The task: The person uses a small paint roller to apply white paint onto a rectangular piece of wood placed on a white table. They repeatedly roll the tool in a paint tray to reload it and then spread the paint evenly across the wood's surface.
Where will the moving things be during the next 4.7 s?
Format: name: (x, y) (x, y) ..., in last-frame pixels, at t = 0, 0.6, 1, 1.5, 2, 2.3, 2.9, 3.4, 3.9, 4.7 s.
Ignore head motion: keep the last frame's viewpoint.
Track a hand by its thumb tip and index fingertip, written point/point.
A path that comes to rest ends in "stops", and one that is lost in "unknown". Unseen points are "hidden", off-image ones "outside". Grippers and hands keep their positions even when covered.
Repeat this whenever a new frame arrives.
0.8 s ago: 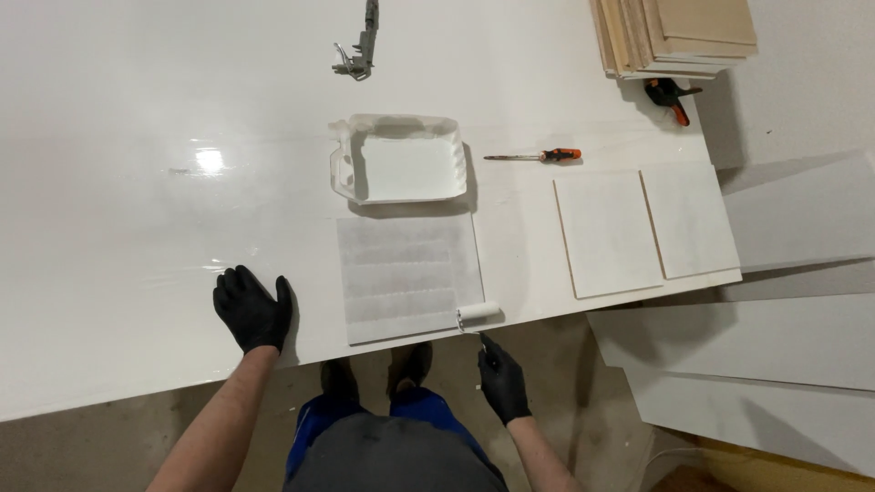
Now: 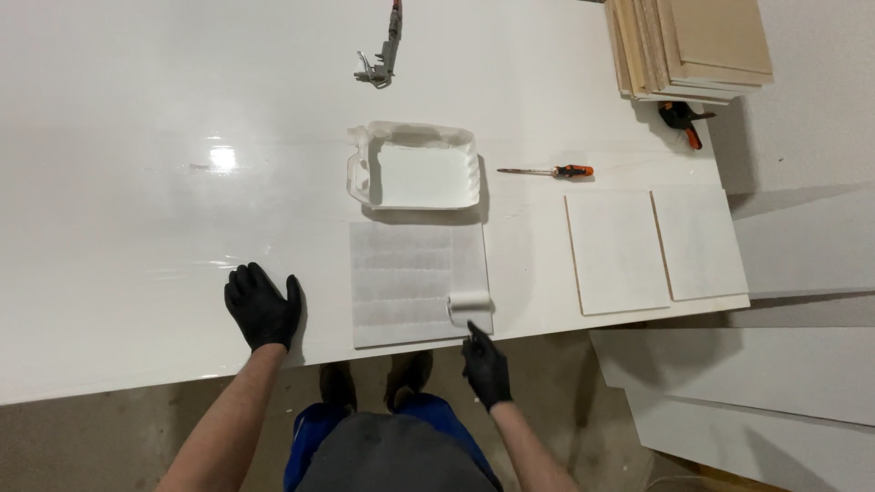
small white paint roller: (469, 305) (454, 307) (442, 300) (426, 251) (404, 228) (404, 331) (382, 303) (369, 322) (367, 320) (479, 327)
right hand: (466, 340)/(469, 324) (451, 346)/(453, 325) (438, 339)/(442, 322) (418, 287)/(423, 271) (398, 261)/(404, 245) (402, 369)/(407, 350) (376, 346)/(382, 324) (361, 365)/(369, 343) (362, 361)/(369, 339) (510, 332)/(504, 323)

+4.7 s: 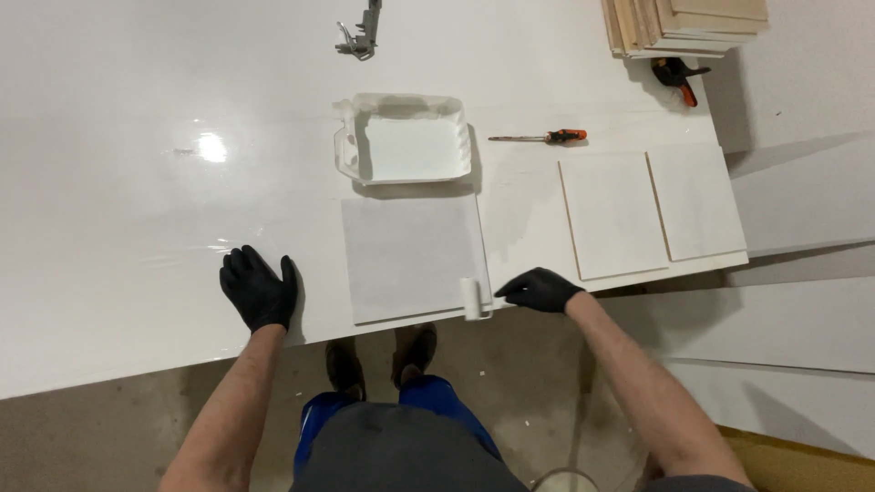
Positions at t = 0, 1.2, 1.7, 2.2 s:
small white paint roller: (474, 299) (513, 225) (539, 240) (609, 337)
square white-painted wood panel: (414, 257) (417, 260) (429, 277) (508, 297)
left hand: (286, 258)/(246, 247) (350, 257)/(346, 259) (354, 267)/(349, 266) (461, 247)/(455, 243)
right hand: (506, 302)/(500, 293) (493, 256)/(492, 243) (515, 273)/(510, 260) (573, 352)/(573, 339)

